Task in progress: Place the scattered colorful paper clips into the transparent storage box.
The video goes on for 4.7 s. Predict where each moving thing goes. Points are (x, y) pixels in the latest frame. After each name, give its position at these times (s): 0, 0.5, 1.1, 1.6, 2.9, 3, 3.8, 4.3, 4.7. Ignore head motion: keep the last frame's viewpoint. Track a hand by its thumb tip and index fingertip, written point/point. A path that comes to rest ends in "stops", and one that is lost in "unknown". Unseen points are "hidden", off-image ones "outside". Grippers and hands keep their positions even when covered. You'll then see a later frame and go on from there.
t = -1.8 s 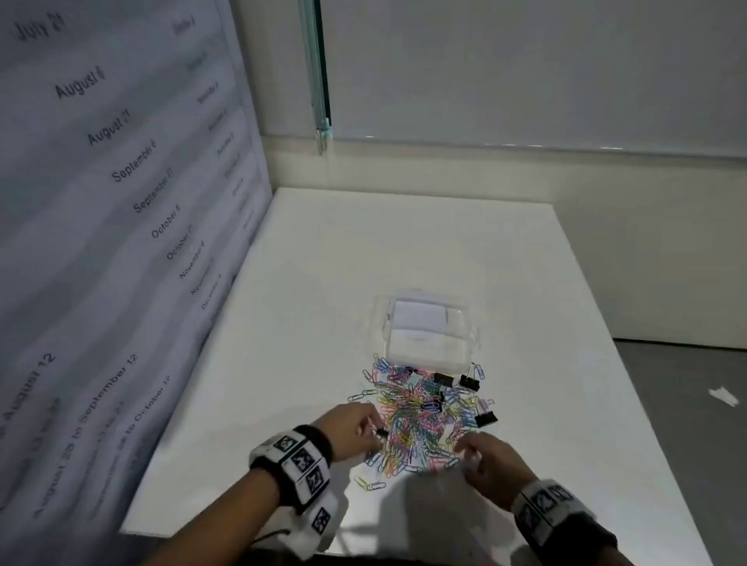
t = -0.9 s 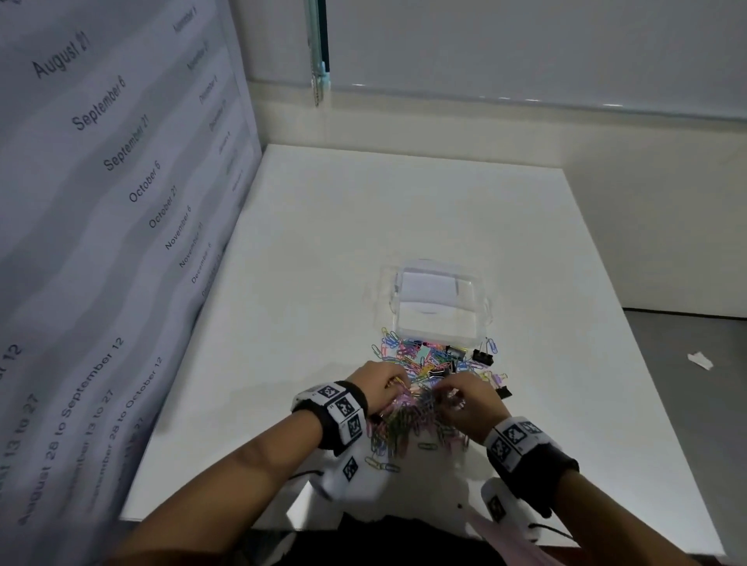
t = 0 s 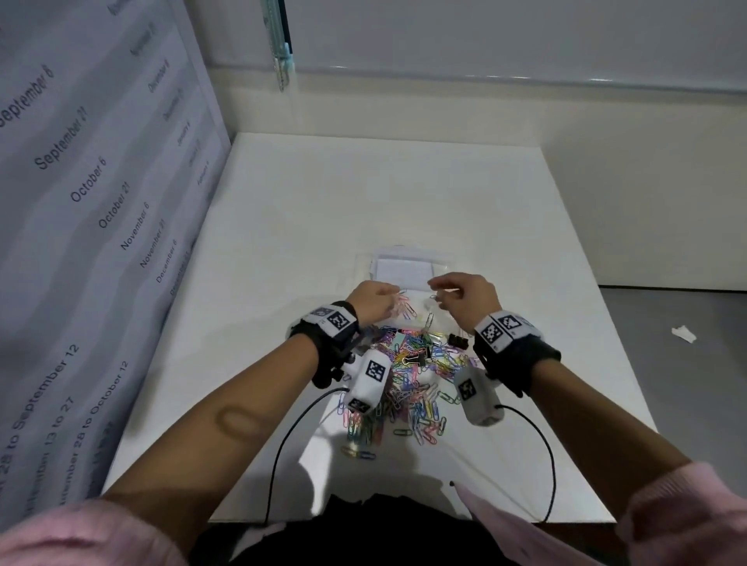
colorful paper clips: (409, 379) (402, 382) (397, 378) (400, 381) (400, 381) (400, 381) (393, 380) (392, 383) (398, 381)
left hand: (392, 301)/(395, 292) (387, 413)/(389, 376) (376, 372)/(381, 367) (381, 325)/(389, 329) (390, 281)/(398, 283) (390, 286)/(401, 288) (376, 386)/(381, 368) (365, 359)/(371, 358) (384, 312)/(399, 305)
right hand: (444, 292)/(431, 285) (424, 414)/(423, 386) (420, 378)/(417, 377) (427, 303)/(423, 294) (431, 314)/(421, 316) (431, 325)/(419, 331) (399, 394)/(396, 379) (423, 387)/(421, 378) (414, 398)/(410, 394)

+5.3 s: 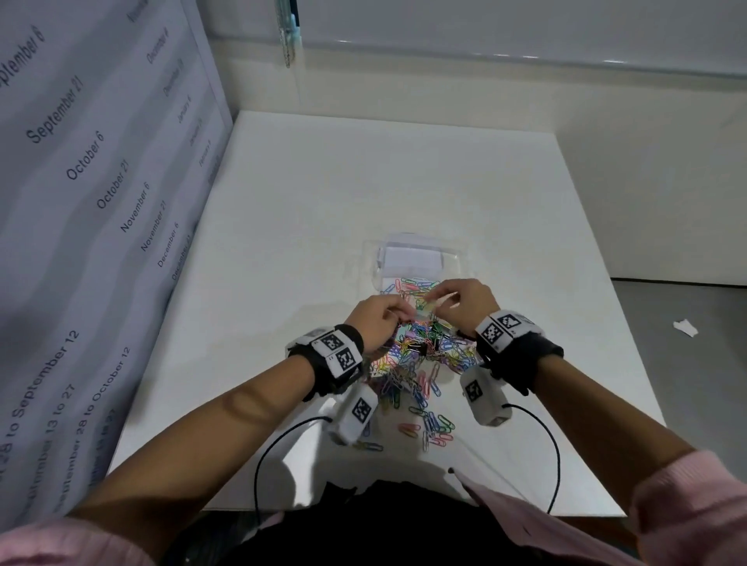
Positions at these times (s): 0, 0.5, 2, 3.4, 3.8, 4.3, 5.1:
colorful paper clips: (411, 373) (401, 369) (399, 379) (398, 382) (400, 382) (404, 376) (413, 382)
left hand: (389, 317)/(415, 320) (369, 351)/(368, 314) (373, 341)/(383, 341) (389, 404)/(396, 359) (385, 362)/(387, 355) (388, 333)/(396, 328) (400, 293)/(412, 274)
right hand: (438, 309)/(428, 301) (447, 285)/(438, 279) (410, 372)/(409, 369) (419, 379)/(418, 371) (423, 396)/(424, 366) (433, 358)/(431, 358) (467, 293)/(451, 272)

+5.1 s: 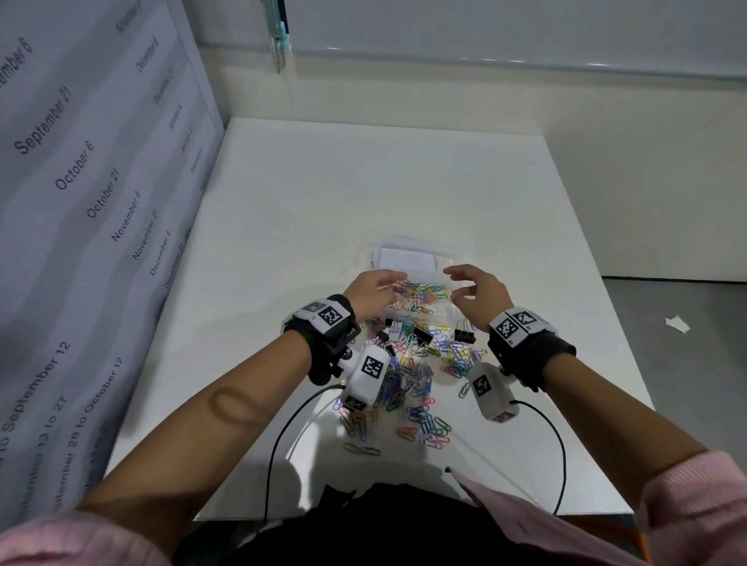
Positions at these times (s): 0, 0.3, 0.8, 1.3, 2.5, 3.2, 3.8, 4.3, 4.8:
left hand: (394, 296)/(405, 277) (392, 322)/(409, 315) (384, 358)/(393, 348) (371, 358)/(373, 355) (379, 337)/(393, 329) (369, 344)/(373, 341) (381, 309)/(386, 309) (379, 298)/(398, 291) (385, 371)/(397, 353)
right hand: (460, 295)/(444, 275) (467, 328)/(451, 328) (425, 354)/(413, 327) (443, 370)/(442, 362) (423, 356)/(419, 337) (420, 341)/(415, 338) (444, 314)/(424, 309) (453, 326)/(422, 322) (421, 365)/(410, 342)

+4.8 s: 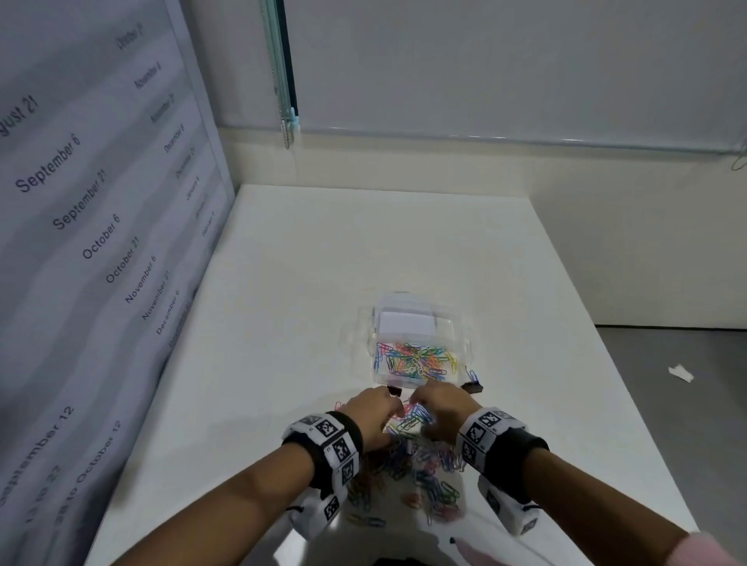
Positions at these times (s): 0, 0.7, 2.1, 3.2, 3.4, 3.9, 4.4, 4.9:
colorful paper clips: (409, 449) (402, 456) (397, 459) (393, 465) (397, 468) (397, 468) (388, 472) (409, 493)
left hand: (389, 430)/(400, 411) (382, 423)/(379, 411) (378, 425)/(378, 408) (363, 429)/(360, 415) (353, 414)/(351, 415) (367, 454)/(362, 411) (367, 463)/(361, 421) (366, 440)/(367, 438)
right hand: (425, 423)/(413, 399) (433, 403)/(422, 404) (412, 420)/(402, 419) (407, 437)/(394, 437) (419, 402)/(408, 405) (425, 381)/(412, 385) (378, 459)/(375, 427) (421, 410)/(405, 415)

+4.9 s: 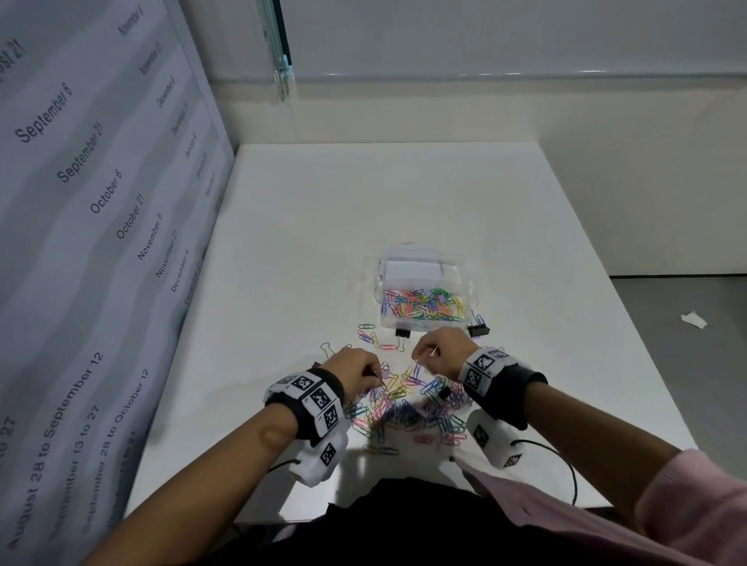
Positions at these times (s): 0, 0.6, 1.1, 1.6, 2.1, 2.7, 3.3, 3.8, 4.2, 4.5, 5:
small black binder clip: hidden (356, 350) (345, 337) stops
left hand: (377, 381)/(378, 380) (362, 351)/(370, 344) (387, 408)/(382, 371) (373, 382)/(377, 378) (372, 385)/(375, 379) (371, 386)/(374, 380) (386, 347)/(383, 339) (399, 310)/(397, 303) (395, 299)/(408, 294) (394, 304)/(407, 292) (377, 333)/(390, 326)
right hand: (429, 351)/(414, 357) (405, 368)/(398, 349) (408, 377)/(399, 371) (439, 313)/(424, 318) (422, 333)/(414, 332) (416, 379)/(409, 368) (450, 294)/(435, 294) (444, 305)/(436, 297) (442, 310)/(439, 307) (442, 309)/(438, 300) (451, 302)/(445, 302)

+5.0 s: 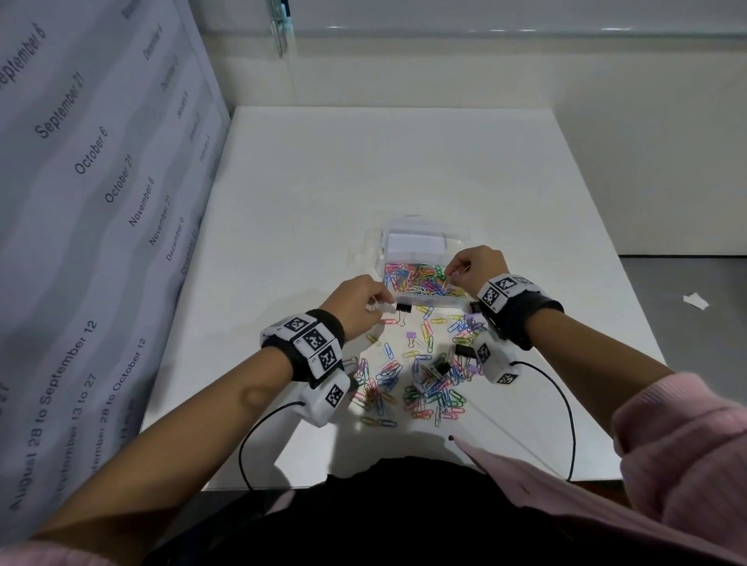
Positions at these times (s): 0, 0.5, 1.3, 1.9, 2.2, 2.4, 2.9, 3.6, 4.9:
colorful paper clips: (423, 380) (423, 380) (399, 379) (424, 376) stops
left hand: (378, 308)/(391, 300) (383, 393)/(379, 336) (355, 395)/(357, 341) (372, 351)/(377, 350) (367, 338)/(370, 330) (372, 331)/(368, 302) (369, 348)/(385, 322) (369, 371)/(369, 329) (394, 276)/(396, 273)
right hand: (454, 277)/(448, 277) (434, 347)/(424, 331) (382, 384)/(378, 358) (434, 280)/(433, 276) (427, 295)/(412, 299) (398, 365)/(387, 337) (406, 346)/(399, 331) (398, 364)/(391, 333) (435, 313)/(429, 314)

